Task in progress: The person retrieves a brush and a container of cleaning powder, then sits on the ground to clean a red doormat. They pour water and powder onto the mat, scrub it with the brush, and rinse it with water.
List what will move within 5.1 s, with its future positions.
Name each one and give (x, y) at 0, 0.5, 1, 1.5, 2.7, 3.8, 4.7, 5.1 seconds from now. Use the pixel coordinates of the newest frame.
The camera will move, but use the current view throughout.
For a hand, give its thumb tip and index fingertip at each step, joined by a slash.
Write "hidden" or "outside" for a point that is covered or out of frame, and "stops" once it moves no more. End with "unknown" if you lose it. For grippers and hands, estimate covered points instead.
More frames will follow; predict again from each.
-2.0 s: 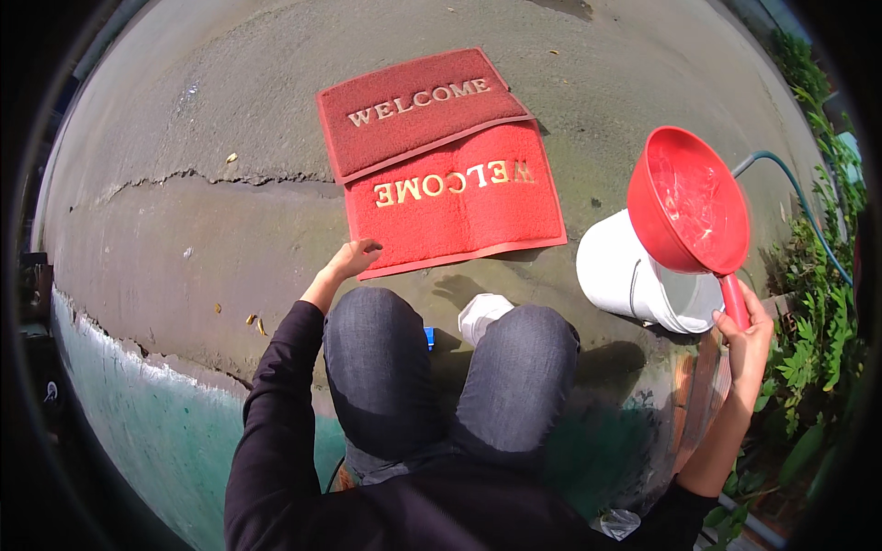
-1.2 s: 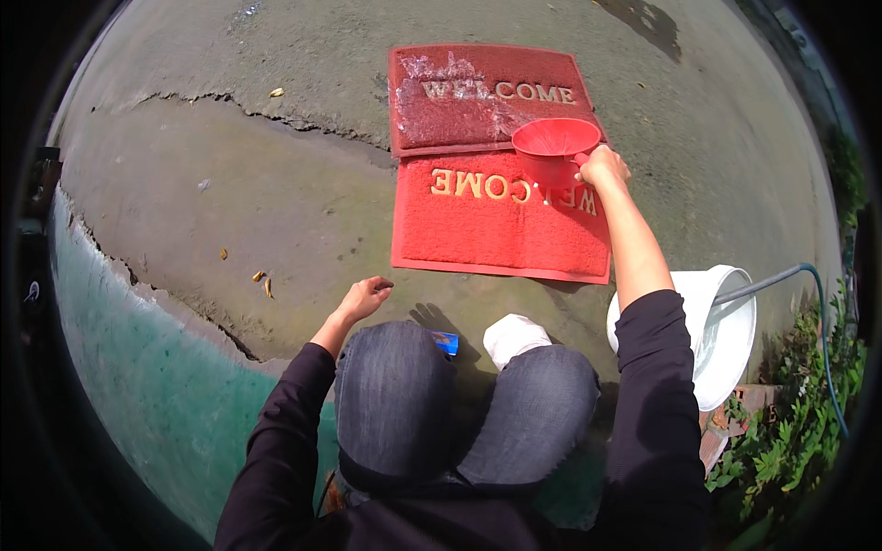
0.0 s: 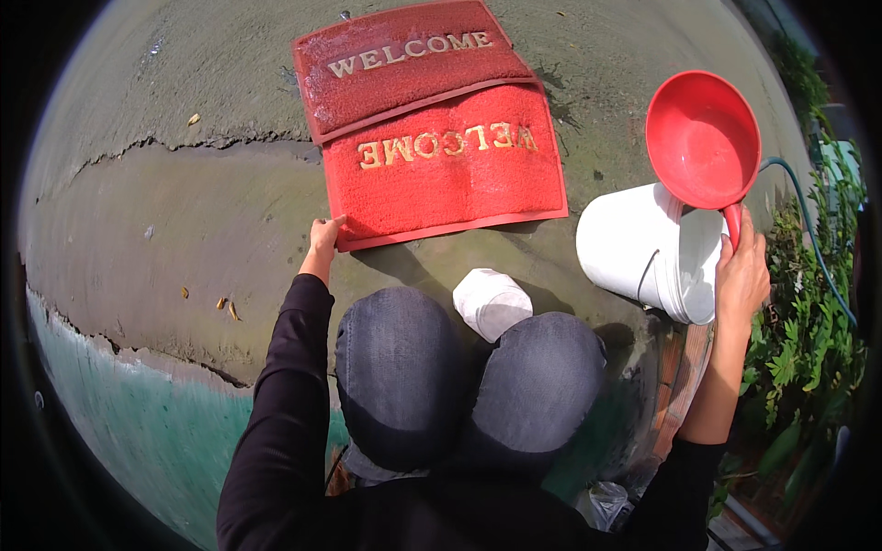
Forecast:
red plastic water dipper: (703, 142) (704, 263) (696, 268) (739, 272) (493, 163) (430, 206) (749, 246) (693, 254)
bright red welcome doormat: (445, 163) (465, 182) (453, 192) (469, 194) (433, 185) stops
left hand: (348, 214)/(336, 219) (379, 250)/(382, 238) (350, 263)/(352, 249) (366, 221)/(359, 184) (405, 186)/(407, 195) (377, 247)/(376, 243) (344, 231)/(348, 228) (329, 233)/(335, 227)
right hand: (733, 244)/(747, 210) (711, 290)/(712, 291) (706, 310)/(710, 303) (736, 343)/(745, 333) (544, 210)/(551, 188) (489, 211)/(488, 204) (749, 318)/(761, 293) (687, 278)/(687, 280)

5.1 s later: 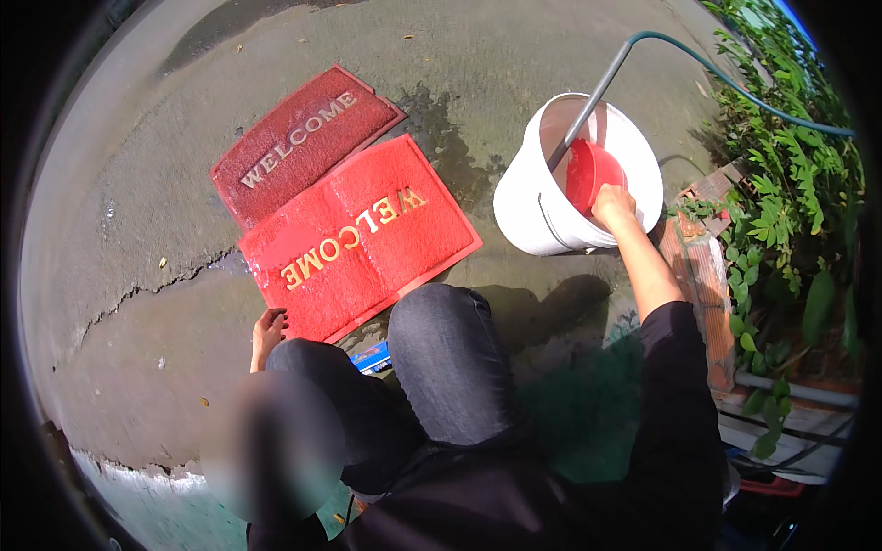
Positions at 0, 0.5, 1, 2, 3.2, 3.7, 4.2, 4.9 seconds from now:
red plastic water dipper: (595, 178) (614, 178) (504, 114) (332, 201) (625, 110) (588, 189) stops
white cleaning powder jar: (420, 316) (420, 316) (420, 316) (420, 316) (420, 316) (420, 316) (454, 294) (465, 290)
round white jar lid: (444, 323) (444, 323) (444, 323) (444, 323) (444, 323) (444, 323) (459, 297) (466, 294)
left hand: (280, 315)/(284, 310) (276, 327)/(281, 322) (304, 338)/(306, 333) (318, 377)/(321, 371) (380, 371)/(377, 343) (409, 347)/(403, 299) (448, 325)/(444, 271) (458, 323)/(450, 263)
right hand: (604, 202)/(606, 204) (653, 222)/(648, 220) (589, 156)/(579, 149) (372, 201)/(370, 190) (657, 199)/(672, 170) (460, 332)/(436, 289) (453, 316)/(451, 268) (489, 319)/(448, 295)

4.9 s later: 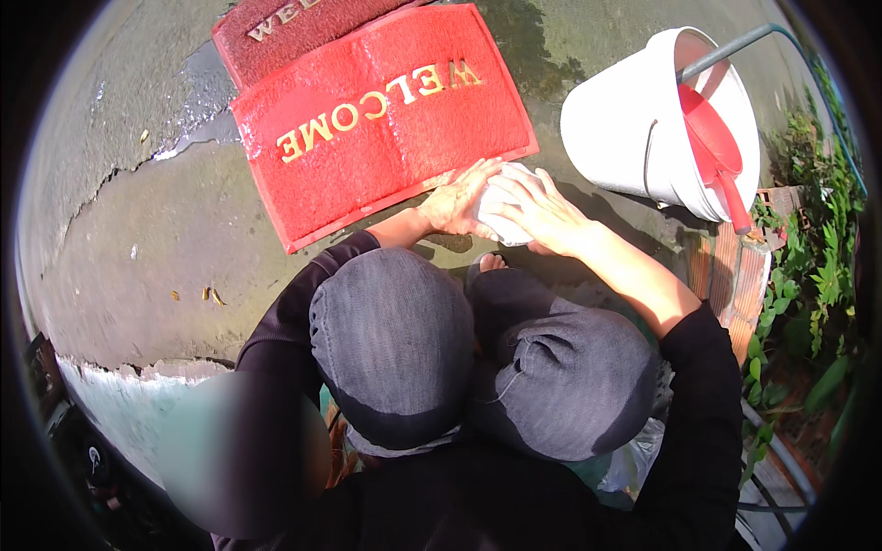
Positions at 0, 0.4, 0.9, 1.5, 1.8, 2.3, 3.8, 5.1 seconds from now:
round white jar lid: (514, 211) (514, 208) (525, 210) (467, 129) (428, 127) (398, 106) (170, 167) (141, 216)
white plastic spoon: hidden hidden hidden hidden hidden (538, 214) (427, 45) outside
left hand: (493, 242)/(501, 166) (460, 224)/(506, 161) (491, 247)/(557, 232) (521, 147)/(487, 83) (475, 120)/(436, 75) (430, 96)/(397, 50) (140, 155)/(151, 114) (119, 205)/(120, 177)
right hand: (533, 248)/(492, 206) (552, 234)/(520, 205) (568, 260)/(578, 235) (540, 215)/(538, 208) (499, 197)/(497, 192) (539, 214)/(547, 212) (474, 43)/(483, 45) outside

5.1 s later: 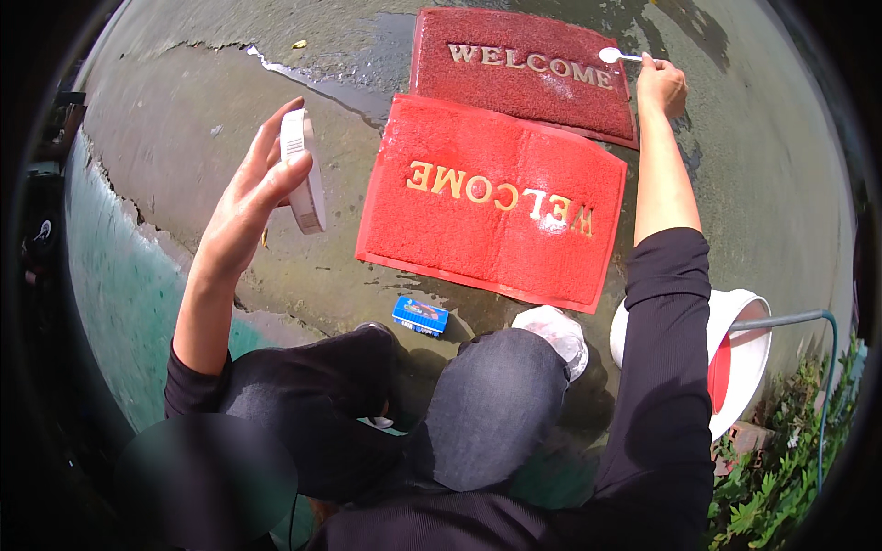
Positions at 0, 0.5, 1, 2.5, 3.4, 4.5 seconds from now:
round white jar lid: (303, 171) (369, 159) (438, 166) (248, 200) (479, 191) (424, 166)
white plastic spoon: (622, 56) (636, 266) (564, 373) (628, 30) (572, 375) (629, 220)
left hand: (301, 155)/(298, 104) (370, 135)/(374, 96) (460, 146)/(450, 105) (239, 200)/(242, 140) (510, 195)/(494, 122) (447, 166)/(434, 103)
right hand: (644, 58)/(652, 69) (672, 300)/(667, 306) (565, 375)/(566, 377) (647, 30)/(654, 35) (580, 384)/(582, 388) (662, 251)/(656, 254)

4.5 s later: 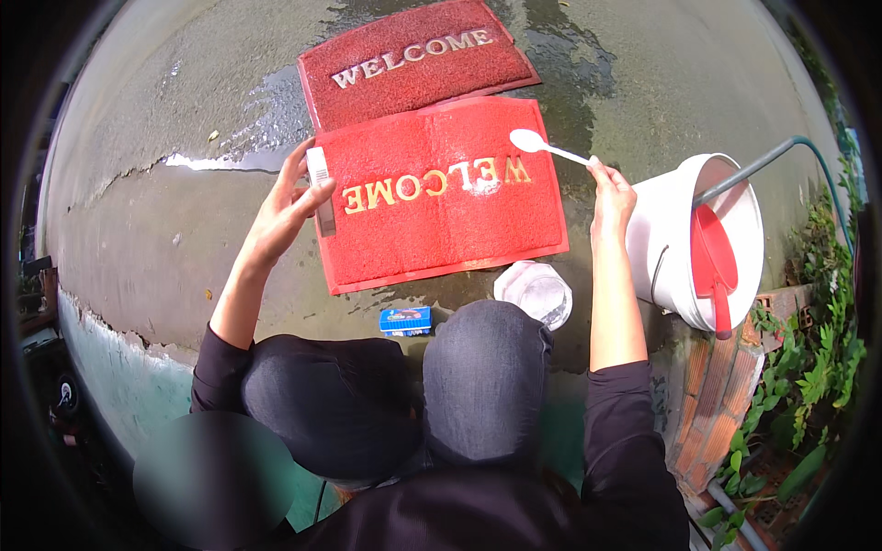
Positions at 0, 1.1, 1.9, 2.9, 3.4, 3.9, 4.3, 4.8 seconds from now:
white cleaning powder jar: (533, 293) (533, 293) (533, 293) (537, 299) (538, 305) (564, 296) (621, 335) (621, 335)
round white jar lid: (321, 191) (350, 181) (547, 312) (545, 304) (547, 319) (580, 308) (638, 346) (638, 346)
white plastic spoon: (550, 149) (583, 107) hidden hidden hidden hidden hidden hidden
left hand: (332, 182)/(312, 138) (368, 177)/(347, 124) (533, 336)/(574, 284) (514, 325)/(541, 265) unknown
right hand: (595, 161)/(593, 167) (615, 116)/(624, 120) (580, 311)/(595, 295) (531, 329)/(563, 290) (514, 313)/(527, 285) (552, 324)/(583, 281) (709, 340)/(713, 340) (738, 313)/(740, 307)

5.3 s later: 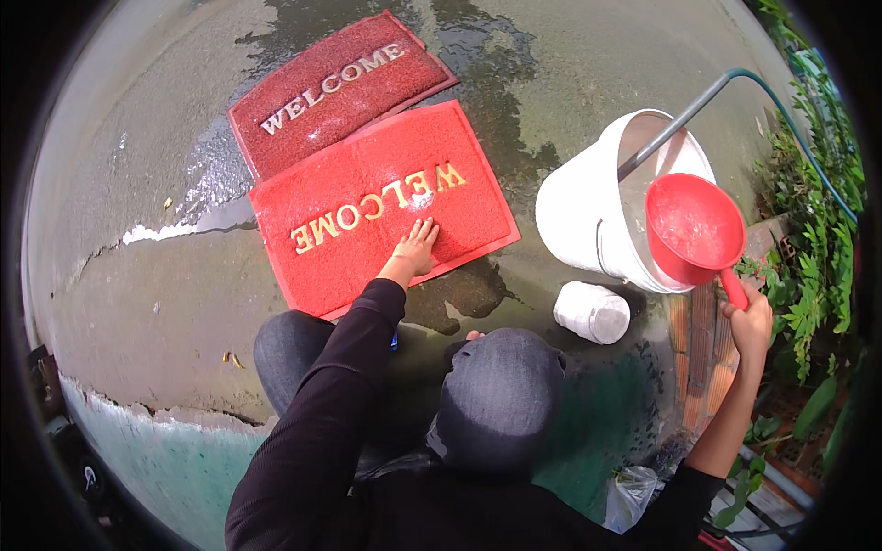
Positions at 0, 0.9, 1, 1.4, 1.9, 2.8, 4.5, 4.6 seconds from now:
red plastic water dipper: (695, 229) (472, 231) (485, 226) (629, 205) (714, 246) (623, 144) (663, 234) (663, 234)
blue scrub brush: (394, 339) (394, 339) (394, 339) (394, 339) (404, 322) (381, 179) (357, 261) (356, 261)
left hand: (433, 263)/(434, 225) (422, 201)/(433, 208) (431, 207)/(433, 220) (391, 326)/(372, 314) (420, 312)/(412, 299) (399, 180)/(377, 151) (387, 272)/(372, 249) (385, 271)/(371, 249)
right hand: (727, 306)/(736, 279) (556, 280)/(548, 243) (567, 282)/(566, 246) (679, 334)/(696, 303) (730, 369)/(751, 337) (677, 276)/(696, 238) (448, 193)/(449, 190) (448, 193)/(449, 190)

